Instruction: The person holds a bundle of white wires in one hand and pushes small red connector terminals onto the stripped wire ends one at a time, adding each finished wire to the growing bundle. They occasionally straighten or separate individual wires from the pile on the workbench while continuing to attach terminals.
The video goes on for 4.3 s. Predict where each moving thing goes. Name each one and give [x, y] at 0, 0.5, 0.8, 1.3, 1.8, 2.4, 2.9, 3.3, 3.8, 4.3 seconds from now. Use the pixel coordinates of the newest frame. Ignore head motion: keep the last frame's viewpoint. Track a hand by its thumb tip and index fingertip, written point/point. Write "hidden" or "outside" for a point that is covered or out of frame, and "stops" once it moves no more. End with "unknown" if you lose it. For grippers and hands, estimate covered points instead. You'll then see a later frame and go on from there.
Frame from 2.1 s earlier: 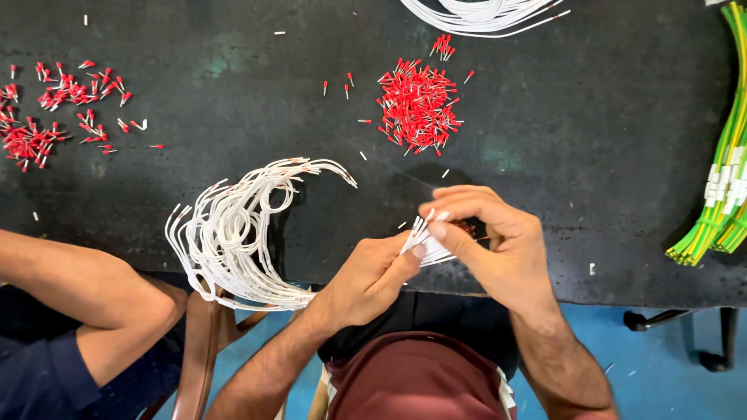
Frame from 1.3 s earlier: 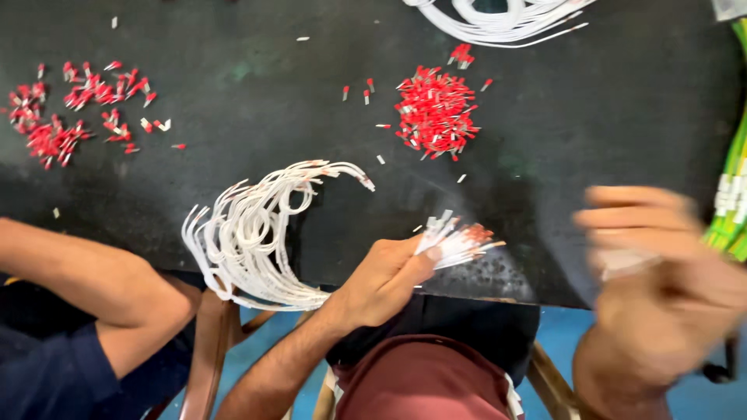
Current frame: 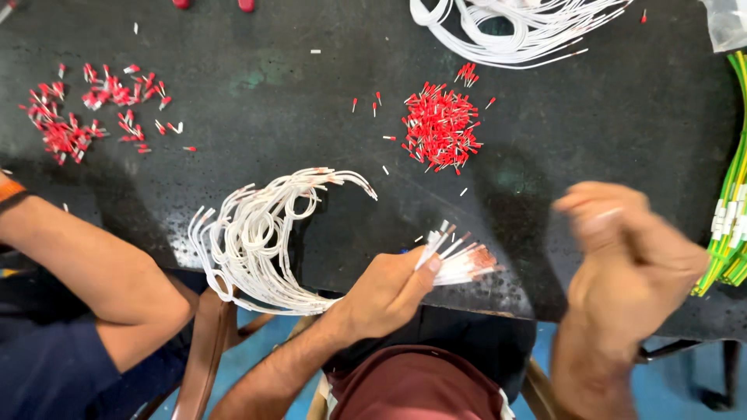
bundle of white wires: [446, 264] [422, 263] [430, 267] [425, 270] [435, 275] [418, 271] [422, 268] [413, 276] [413, 269] [405, 266]
left hand: [436, 264]/[441, 267] [410, 267]/[416, 284] [412, 276]/[433, 264] [407, 275]/[440, 263] [419, 277]/[424, 284] [404, 278]/[421, 278] [403, 278]/[410, 281] [388, 287]/[410, 282] [392, 277]/[402, 287] [383, 262]/[419, 266]
right hand: [587, 217]/[586, 205] [428, 274]/[421, 241] [439, 254]/[438, 240] [482, 293]/[483, 210] [510, 225]/[512, 213] [418, 257]/[411, 243] [429, 246]/[427, 239] [464, 221]/[463, 211] [460, 267]/[464, 208] [434, 267]/[434, 253]

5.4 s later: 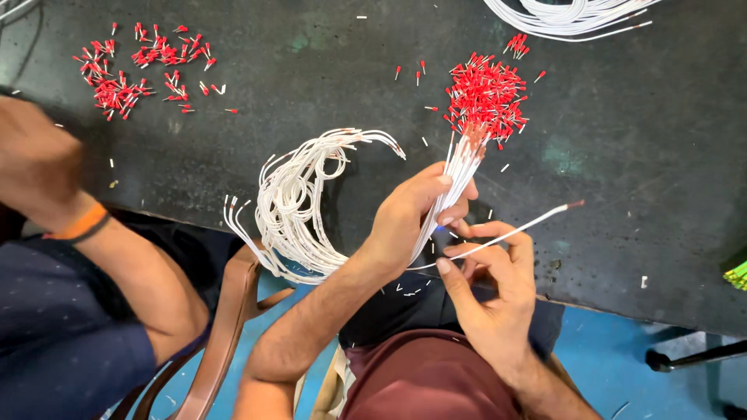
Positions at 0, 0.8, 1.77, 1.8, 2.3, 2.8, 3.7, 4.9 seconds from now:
bundle of white wires: [453, 187] [429, 172] [439, 195] [442, 197] [448, 185] [475, 188] [459, 138] [468, 140]
small red terminal: hidden hidden hidden hidden hidden [537, 92] [516, 131] hidden
left hand: [442, 179]/[468, 192] [418, 150]/[442, 167] [435, 184]/[464, 186] [435, 187]/[465, 186] [448, 199]/[462, 192] [474, 208]/[473, 210] [470, 163]/[475, 150] [477, 165]/[478, 159]
right hand: [446, 265]/[453, 250] [401, 273]/[401, 265] [421, 266]/[423, 261] [426, 263]/[426, 258] [535, 166]/[542, 141] [538, 117]/[546, 108] [534, 134]/[524, 124] [553, 115]/[559, 101]

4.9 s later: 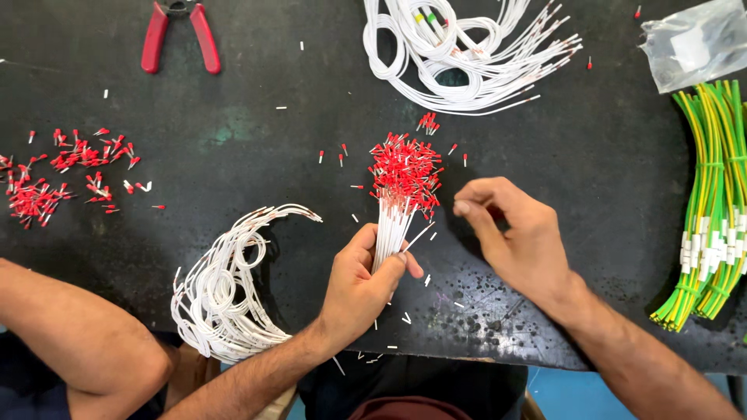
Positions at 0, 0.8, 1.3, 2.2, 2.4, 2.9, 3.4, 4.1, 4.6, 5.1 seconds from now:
small red terminal: hidden [441, 217] [434, 234] [430, 231] [437, 237] [441, 241] [442, 240] [423, 226] [420, 225] hidden
small red terminal: hidden hidden hidden [460, 201] [458, 203] [452, 208] [457, 213] [438, 215] [435, 211] hidden
left hand: [402, 257]/[403, 249] [404, 252]/[407, 248] [405, 253]/[409, 250] [401, 262]/[406, 248] [401, 268]/[404, 252] [400, 269]/[402, 257] [401, 268]/[402, 257] [393, 272]/[402, 260] [399, 267]/[403, 265] [401, 268]/[401, 260]
right hand: [461, 209]/[463, 197] [457, 219]/[446, 208] [442, 237]/[437, 220] [464, 205]/[471, 198] [470, 205]/[467, 182] [471, 210]/[462, 200] [472, 215]/[464, 201] [450, 209]/[439, 192] [476, 197]/[476, 180] [466, 220]/[465, 209]

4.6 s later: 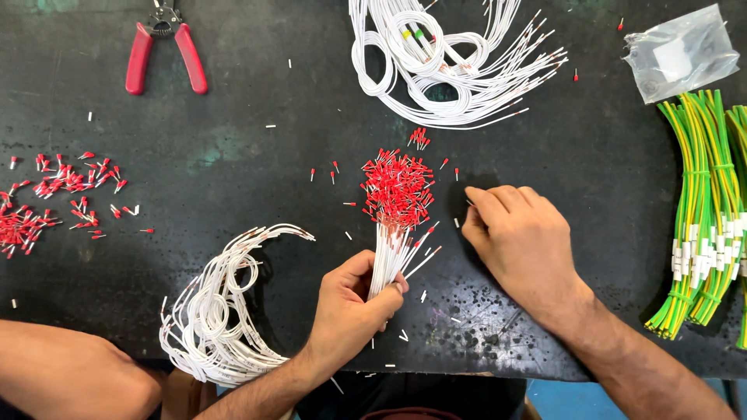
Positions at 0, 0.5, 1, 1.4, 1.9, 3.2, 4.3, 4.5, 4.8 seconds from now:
bundle of white wires: [388, 259] [386, 257] [386, 258] [386, 258] [393, 263] [391, 262] [386, 265] [391, 266] [403, 272]
small red terminal: hidden [449, 233] [438, 241] [435, 253] [454, 278] [443, 259] [429, 257] [430, 258] hidden
small red terminal: hidden hidden hidden hidden hidden [441, 243] [415, 249] [420, 252] hidden
left hand: [397, 288]/[400, 286] [399, 289]/[398, 281] [398, 288]/[398, 281] [398, 286]/[398, 279] [393, 289]/[403, 296] [400, 293]/[401, 277] [396, 304]/[397, 285] [392, 297]/[402, 292] [395, 299]/[407, 299]
right hand: [472, 214]/[471, 198] [463, 239]/[461, 228] [455, 240]/[450, 233] [444, 257]/[445, 248] [430, 236]/[426, 221] [455, 240]/[447, 231] [473, 199]/[458, 178] [483, 195]/[471, 178] [490, 200]/[477, 176]

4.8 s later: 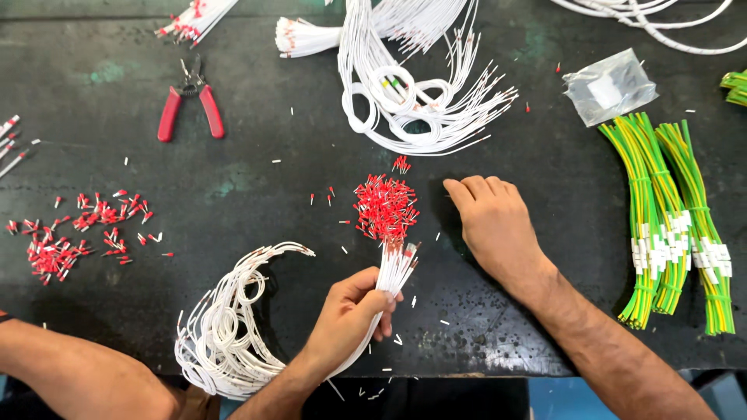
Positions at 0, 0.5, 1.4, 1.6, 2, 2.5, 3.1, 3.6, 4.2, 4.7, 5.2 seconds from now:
bundle of white wires: [393, 273] [409, 241] [394, 241] [396, 243] [396, 243] [389, 239] stops
small red terminal: hidden hidden [441, 207] [439, 220] [436, 225] [424, 223] [421, 224] stops
left hand: [387, 297]/[398, 297] [408, 261]/[413, 262] [401, 263]/[405, 255] [401, 266]/[405, 257] [401, 267]/[405, 257] [394, 262]/[399, 257] [396, 270]/[398, 258] stops
right hand: [463, 207]/[451, 187] [467, 201]/[468, 191] [458, 208]/[452, 201] [449, 221]/[443, 212] [447, 224]/[441, 214] [439, 226]/[430, 206] [446, 212]/[445, 202] [456, 208]/[457, 201] [442, 228]/[435, 214] stops

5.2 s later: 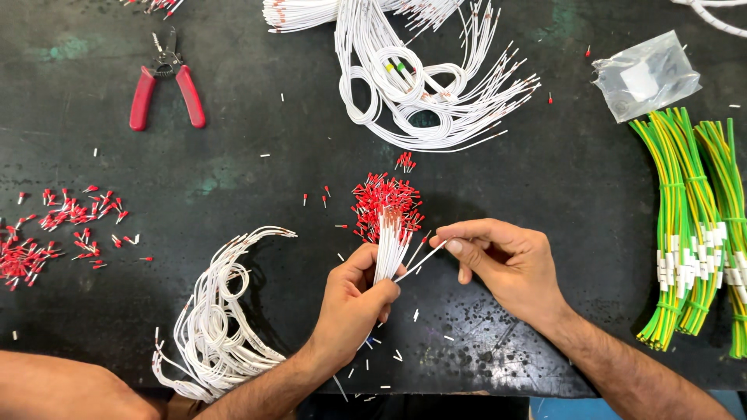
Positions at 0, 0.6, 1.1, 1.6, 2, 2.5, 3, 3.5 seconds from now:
bundle of white wires: [388, 255] [389, 254] [379, 250] [382, 251] [383, 247] [393, 252] [394, 254] [357, 265]
small red terminal: [445, 241] [444, 240] [413, 236] hidden hidden hidden hidden hidden
small red terminal: hidden hidden hidden hidden hidden [457, 221] [444, 238] hidden
right hand: [456, 246]/[444, 232] [451, 249]/[453, 198] [442, 234]/[444, 194] [429, 239]/[434, 231] [463, 230]/[458, 208] [472, 219]/[460, 209] [459, 236]/[448, 222] [421, 271]/[406, 241]

